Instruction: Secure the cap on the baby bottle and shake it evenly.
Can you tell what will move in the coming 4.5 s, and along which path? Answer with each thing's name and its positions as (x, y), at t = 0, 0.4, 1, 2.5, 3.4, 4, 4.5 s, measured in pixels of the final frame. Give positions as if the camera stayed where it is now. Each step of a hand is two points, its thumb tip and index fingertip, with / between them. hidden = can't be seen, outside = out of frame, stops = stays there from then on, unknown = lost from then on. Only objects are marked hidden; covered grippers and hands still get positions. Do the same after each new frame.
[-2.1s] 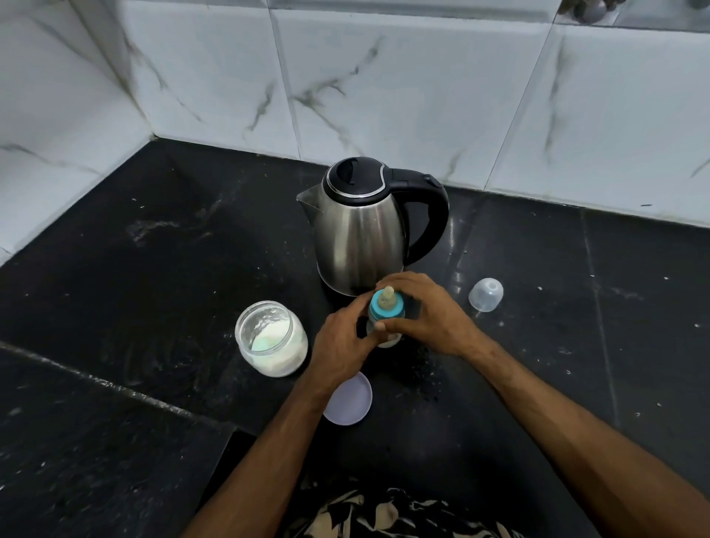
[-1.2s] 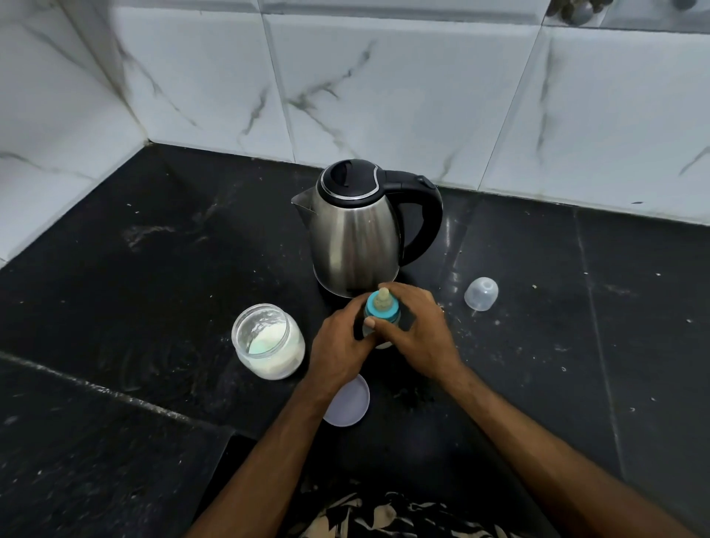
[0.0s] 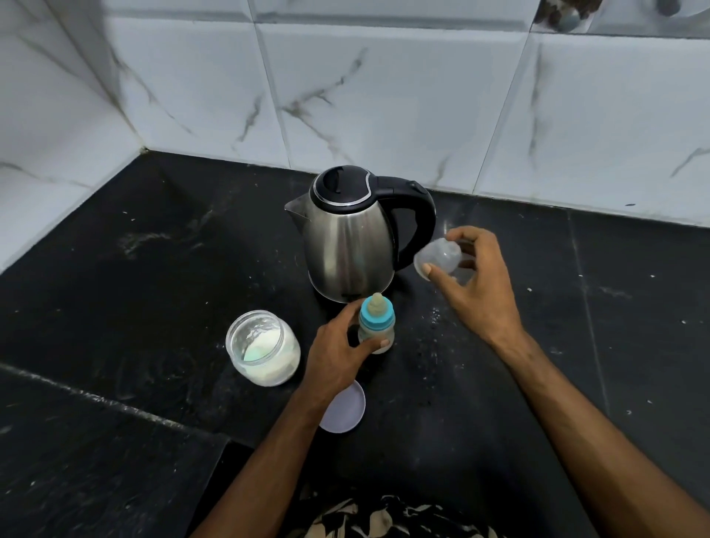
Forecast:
baby bottle with teal collar: (376, 328) (374, 332) (375, 329) (391, 310) (395, 297) (393, 297) (375, 350)
clear plastic bottle cap: (438, 257) (377, 301) (374, 305) (407, 262) (425, 257) (422, 255) (382, 296)
left hand: (384, 341)/(373, 298) (386, 335)/(372, 297) (373, 334)/(369, 296) (343, 346)/(347, 331) (335, 347)/(343, 335) stops
right hand: (426, 267)/(450, 234) (367, 318)/(371, 284) (366, 333)/(373, 283) (393, 299)/(416, 242) (403, 287)/(429, 244) (396, 284)/(427, 242) (381, 337)/(391, 271)

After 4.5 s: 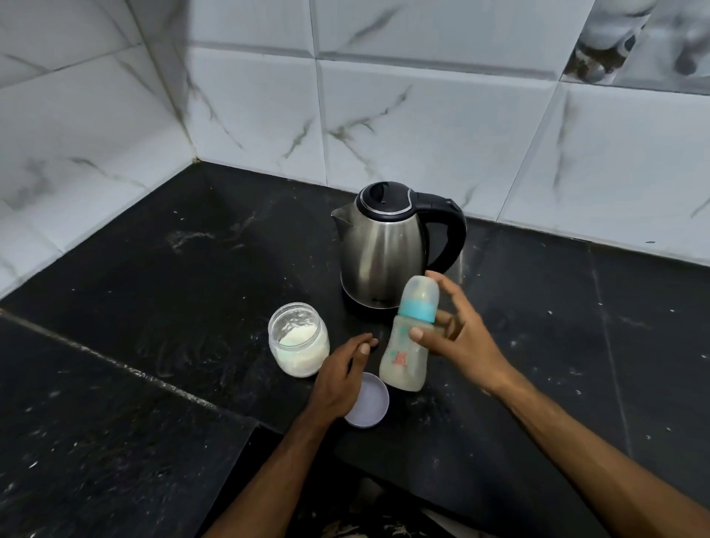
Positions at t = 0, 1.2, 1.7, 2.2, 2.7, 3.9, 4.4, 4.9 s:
baby bottle with teal collar: (408, 344) (423, 308) (426, 308) (426, 321) (438, 293) (413, 338) (432, 303) (429, 313)
clear plastic bottle cap: (419, 294) (450, 265) (452, 265) (448, 274) (469, 252) (427, 289) (461, 261) (459, 271)
right hand: (416, 332)/(427, 274) (430, 294)/(453, 254) (438, 293)/(456, 254) (430, 302)/(456, 258) (447, 281)/(471, 242) (414, 332)/(433, 271) (441, 289)/(467, 249) (436, 298)/(461, 262)

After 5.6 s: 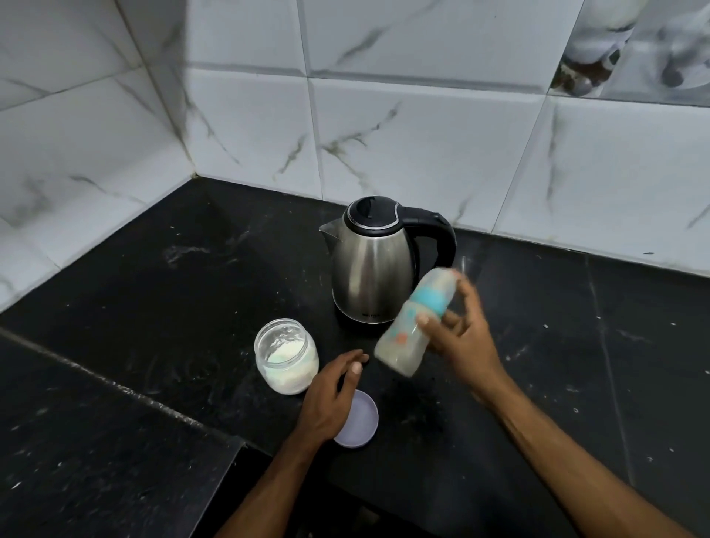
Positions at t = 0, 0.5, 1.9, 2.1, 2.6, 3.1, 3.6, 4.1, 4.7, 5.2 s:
baby bottle with teal collar: (410, 331) (416, 320) (415, 318) (397, 351) (430, 311) (393, 354) (423, 314) (399, 344) (396, 355) (433, 304)
clear plastic bottle cap: (437, 285) (445, 275) (443, 277) (414, 303) (466, 280) (411, 305) (459, 281) (421, 299) (411, 306) (470, 274)
right hand: (418, 321)/(443, 273) (425, 311)/(451, 264) (420, 302)/(446, 266) (398, 336)/(422, 286) (441, 303)/(465, 270) (396, 339)/(419, 288) (435, 302)/(459, 274) (409, 327)/(429, 283) (402, 345)/(416, 290) (442, 291)/(464, 266)

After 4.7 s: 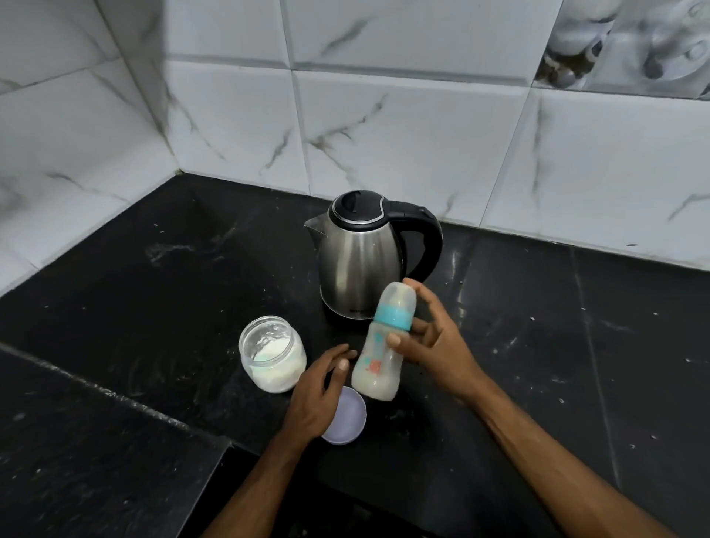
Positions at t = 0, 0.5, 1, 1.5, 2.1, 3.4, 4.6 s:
baby bottle with teal collar: (383, 351) (420, 298) (382, 359) (419, 301) (396, 315) (382, 347) (391, 339)
clear plastic bottle cap: (397, 301) (456, 267) (396, 309) (453, 270) (422, 270) (402, 298) (413, 293)
right hand: (388, 340)/(402, 284) (427, 285)/(450, 260) (383, 348)/(401, 294) (428, 292)/(450, 263) (403, 296)/(426, 259) (388, 327)/(406, 285) (404, 323)/(416, 280)

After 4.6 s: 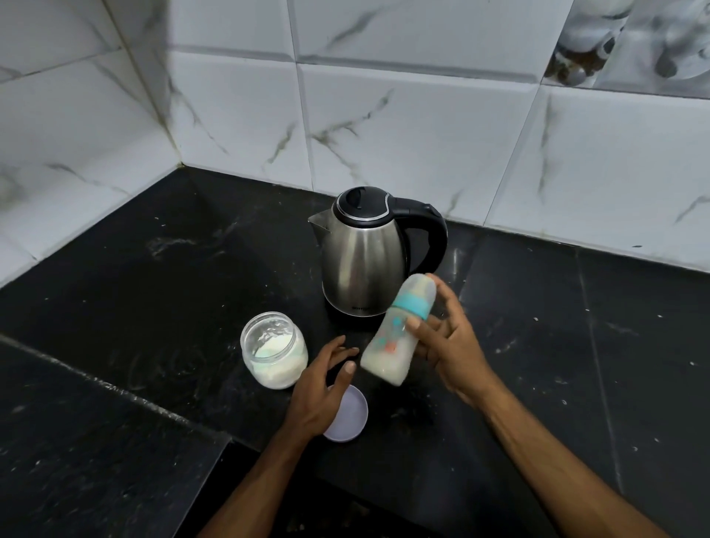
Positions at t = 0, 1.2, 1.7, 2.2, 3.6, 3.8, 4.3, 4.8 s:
baby bottle with teal collar: (395, 338) (428, 291) (384, 352) (420, 301) (420, 298) (389, 353) (422, 303) (389, 341)
clear plastic bottle cap: (417, 292) (465, 262) (403, 301) (459, 268) (455, 264) (404, 302) (455, 269) (405, 290)
right hand: (409, 322)/(420, 279) (442, 279)/(460, 256) (393, 336)/(413, 286) (432, 284)/(461, 259) (431, 286)/(451, 257) (391, 339)/(409, 287) (434, 290)/(451, 260) (396, 326)/(411, 273)

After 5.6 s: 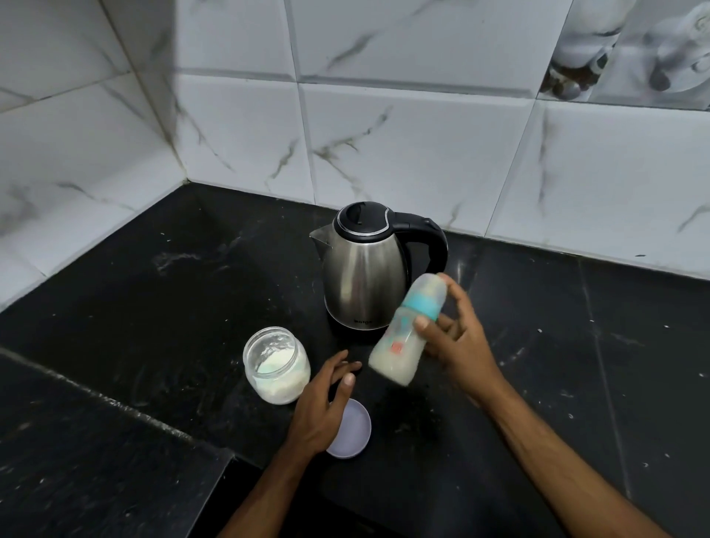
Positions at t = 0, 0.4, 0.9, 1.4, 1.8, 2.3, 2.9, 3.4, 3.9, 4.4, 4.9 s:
baby bottle with teal collar: (404, 338) (416, 322) (405, 340) (399, 351) (410, 331) (397, 364) (430, 322) (400, 379) (426, 332) (404, 361) (413, 338)
clear plastic bottle cap: (427, 292) (446, 284) (432, 297) (420, 304) (439, 294) (414, 313) (463, 288) (413, 328) (458, 296) (426, 312) (440, 296)
right hand: (413, 321)/(433, 279) (427, 304)/(445, 275) (421, 319)/(431, 287) (406, 332)/(423, 292) (425, 311)/(436, 285) (402, 345)/(419, 298) (442, 309)/(459, 279) (401, 365)/(418, 312) (440, 321)/(458, 286) (412, 340)/(431, 298) (425, 324)/(445, 284)

